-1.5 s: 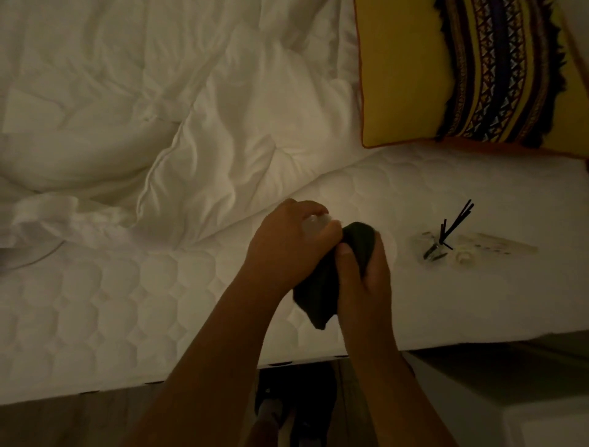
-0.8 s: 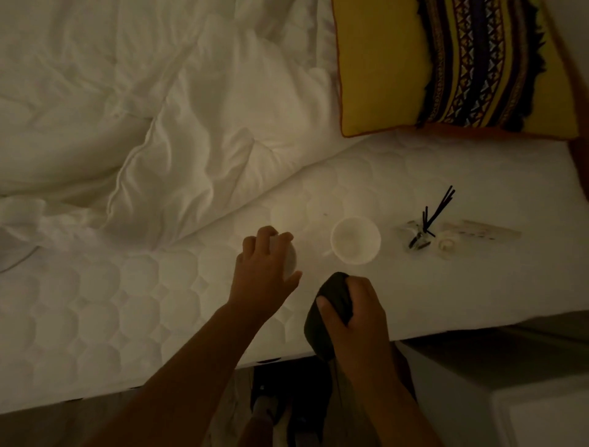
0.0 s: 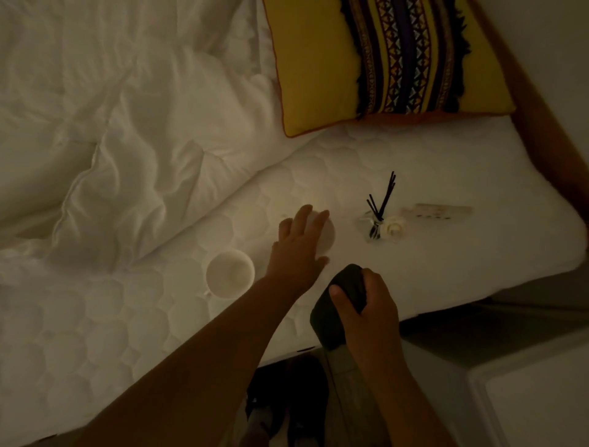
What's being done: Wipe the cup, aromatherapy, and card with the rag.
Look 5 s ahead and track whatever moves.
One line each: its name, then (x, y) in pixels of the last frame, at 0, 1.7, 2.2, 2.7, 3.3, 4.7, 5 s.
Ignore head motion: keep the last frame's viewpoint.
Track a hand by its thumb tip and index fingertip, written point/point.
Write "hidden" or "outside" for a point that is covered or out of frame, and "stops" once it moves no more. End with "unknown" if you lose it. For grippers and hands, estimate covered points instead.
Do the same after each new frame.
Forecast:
dark green rag: (335, 306) hidden hidden (333, 301) (310, 316) (393, 288) (412, 258)
white cup: (316, 234) hidden (295, 282) (297, 286) (307, 238) (285, 250) (285, 250)
reed diffuser with white rose: (377, 227) (377, 227) (377, 227) (377, 227) (377, 227) (379, 221) (393, 220)
left hand: (330, 262)/(323, 210) (299, 237)/(302, 264) (304, 256)/(315, 232) (310, 246)/(322, 244) (333, 253)/(304, 212) (387, 220)/(379, 212) (407, 223)/(402, 221)

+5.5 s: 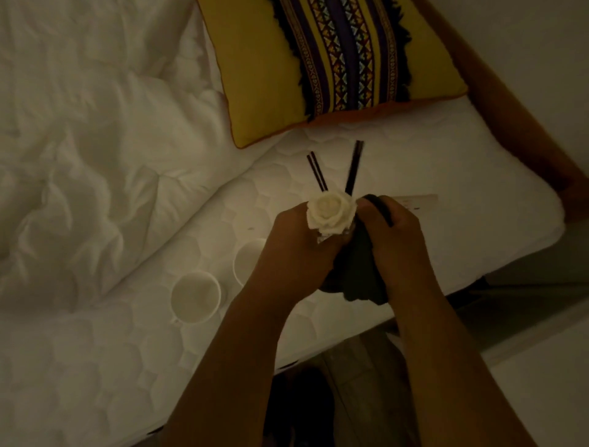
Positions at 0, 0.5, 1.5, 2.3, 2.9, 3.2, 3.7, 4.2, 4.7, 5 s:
dark green rag: (357, 263) (359, 273) (396, 277) (353, 270) (368, 297) (407, 292) (435, 302) (438, 264) (441, 261) (405, 258)
reed diffuser with white rose: (332, 226) (338, 232) (363, 233) (339, 228) (332, 239) stops
no-smoking sign card: (416, 202) (416, 202) (416, 202) (416, 202) (416, 202) (416, 202) (405, 205) (415, 251) (407, 273) (406, 273)
left hand: (345, 229)/(342, 224) (353, 240)/(348, 228) (385, 237)/(375, 225) (354, 227)/(346, 225) (339, 234)/(340, 227) (346, 272)/(333, 260) (383, 213)/(376, 198) (408, 256)/(416, 254) (391, 263)/(395, 255) (389, 277)/(400, 272)
right hand: (360, 201)/(354, 214) (369, 213)/(362, 230) (391, 196)/(363, 204) (349, 258)/(367, 244) (382, 277)/(385, 271) (428, 271)/(425, 267) (451, 279)/(448, 279) (441, 250)/(447, 240) (432, 241)/(439, 242) (398, 245)/(404, 250)

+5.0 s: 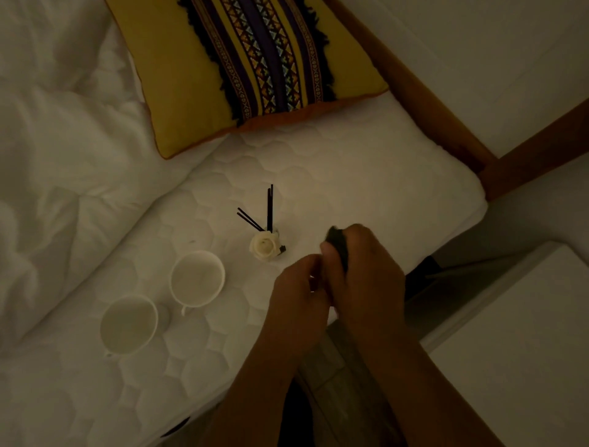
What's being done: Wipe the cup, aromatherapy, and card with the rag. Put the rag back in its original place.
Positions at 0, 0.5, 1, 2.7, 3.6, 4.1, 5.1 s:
dark green rag: (337, 251) (382, 254) (366, 293) hidden hidden hidden hidden
left hand: (327, 273)/(337, 266) (320, 260)/(322, 245) (323, 262)/(320, 247) unknown
right hand: (326, 239)/(337, 243) (374, 215)/(381, 232) (380, 251)/(392, 261) unknown

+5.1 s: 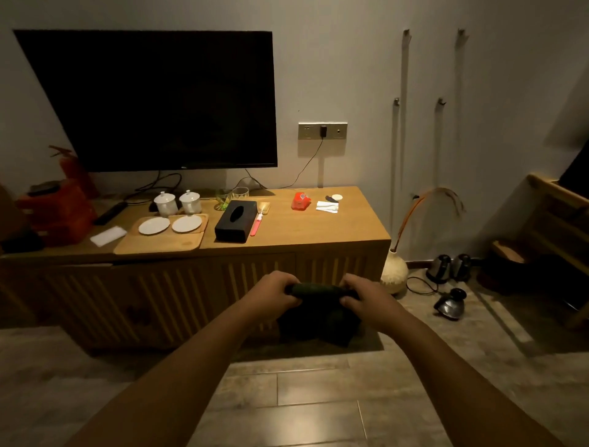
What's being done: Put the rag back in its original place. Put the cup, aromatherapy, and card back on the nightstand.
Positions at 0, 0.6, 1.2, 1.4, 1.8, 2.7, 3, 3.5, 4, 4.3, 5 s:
dark green rag: (318, 312) (327, 206) (316, 183) (314, 198) (313, 200) (311, 207) (320, 199) (318, 203) hidden hidden hidden
left hand: (300, 300)/(307, 295) (312, 217)/(314, 216) (306, 198)/(308, 197) (305, 214)/(306, 215) (303, 212)/(303, 213) (300, 219)/(293, 221) (316, 212)/(311, 212) (397, 251)/(397, 249) outside outside unknown
right hand: (340, 300)/(336, 296) (334, 213)/(335, 213) (325, 195)/(325, 193) (325, 210)/(324, 209) (324, 210)/(322, 211) (321, 216)/(329, 213) (340, 215)/(344, 216) (405, 259)/(406, 262) outside unknown

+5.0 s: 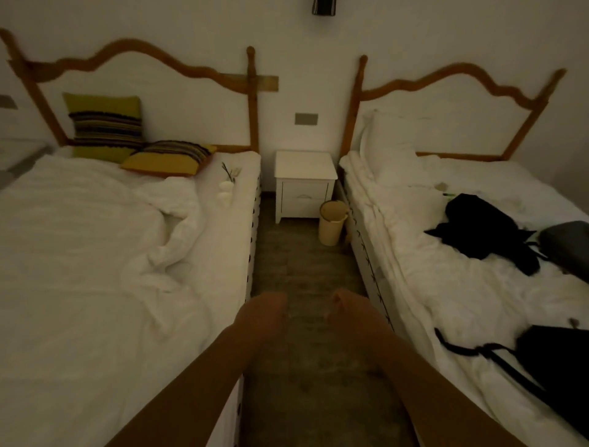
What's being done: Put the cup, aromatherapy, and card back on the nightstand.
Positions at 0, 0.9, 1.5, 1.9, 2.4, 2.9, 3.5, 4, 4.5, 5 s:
white cup: (225, 198) (225, 198) (225, 198) (225, 198) (225, 198) (229, 196) (270, 162) (289, 155) (288, 151) (289, 145)
white cup: (226, 187) (226, 187) (226, 187) (226, 187) (226, 187) (240, 184) (284, 156) (302, 155) (300, 150) (301, 146)
left hand: (292, 310)/(284, 310) (278, 177)/(274, 176) (245, 162)/(241, 162) (232, 170)/(224, 172) (233, 192)/(211, 189) (238, 197)/(222, 192) (275, 165)/(268, 156) (290, 160)/(290, 150) (289, 156)/(289, 147) (289, 149)/(282, 139)
right hand: (327, 311)/(330, 304) (299, 177)/(302, 173) (261, 156)/(260, 152) (242, 164)/(236, 161) (233, 193)/(215, 184) (243, 189)/(231, 183) (281, 160)/(282, 151) (298, 159)/(302, 151) (296, 154)/(300, 146) (293, 147)/(297, 140)

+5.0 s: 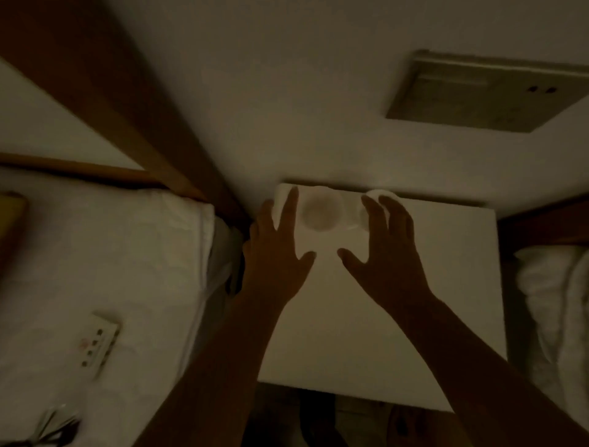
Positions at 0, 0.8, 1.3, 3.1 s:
reed diffuser with white rose: (57, 429) (57, 429) (50, 446) (433, 259)
no-smoking sign card: (95, 346) (95, 346) (91, 352) (482, 266)
left hand: (316, 249)/(290, 189) outside/(77, 439) (69, 441)/(30, 435) (433, 272)/(435, 243)
right hand: (338, 249)/(369, 197) (82, 375)/(83, 327) (83, 369)/(95, 315) (484, 275)/(494, 267)

